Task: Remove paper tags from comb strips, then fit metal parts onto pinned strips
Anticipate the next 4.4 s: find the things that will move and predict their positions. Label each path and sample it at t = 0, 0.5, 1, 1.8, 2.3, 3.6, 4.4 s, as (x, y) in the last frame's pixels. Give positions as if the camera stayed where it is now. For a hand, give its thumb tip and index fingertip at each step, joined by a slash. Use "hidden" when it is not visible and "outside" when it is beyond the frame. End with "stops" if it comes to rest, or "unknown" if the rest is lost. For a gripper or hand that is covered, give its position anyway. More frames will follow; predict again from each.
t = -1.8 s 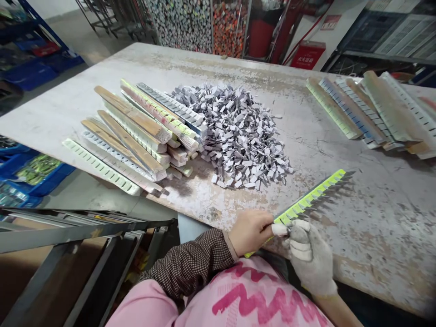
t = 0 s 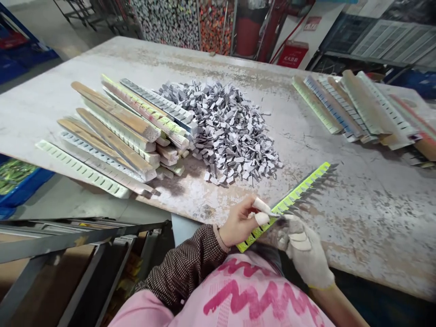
left hand: (273, 219)/(267, 216) (276, 227)/(267, 232) (275, 226)/(258, 233) (252, 172)/(254, 169) (261, 196)/(259, 188) (278, 241)/(260, 246) (249, 179)/(248, 173)

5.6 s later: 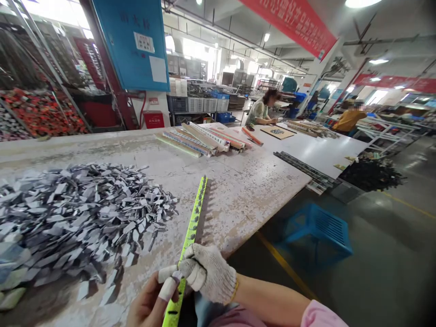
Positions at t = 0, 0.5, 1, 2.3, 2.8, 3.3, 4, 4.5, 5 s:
neon yellow slotted comb strip: (191, 234) (191, 232) (187, 239) (192, 234) (192, 230) (187, 233) (177, 239) (191, 230) (191, 229)
right hand: (184, 243)/(191, 259) (186, 264)/(187, 277) (185, 275)/(193, 294) (196, 278)/(202, 267) (207, 271)/(203, 250) unknown

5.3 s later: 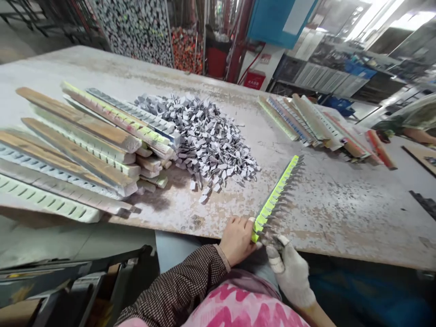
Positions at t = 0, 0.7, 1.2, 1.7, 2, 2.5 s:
neon yellow slotted comb strip: (277, 193) (293, 181) (304, 177) (314, 173) (316, 177) (316, 177)
left hand: (260, 244)/(254, 225) (261, 232)/(258, 226) (247, 231)/(247, 229) (244, 217)/(234, 227) (244, 223)/(250, 231) (257, 220)/(257, 223)
right hand: (268, 247)/(275, 236) (282, 217)/(292, 217) (304, 210)/(311, 217) (312, 221)/(315, 215) (330, 227)/(296, 218) (276, 221)/(268, 207)

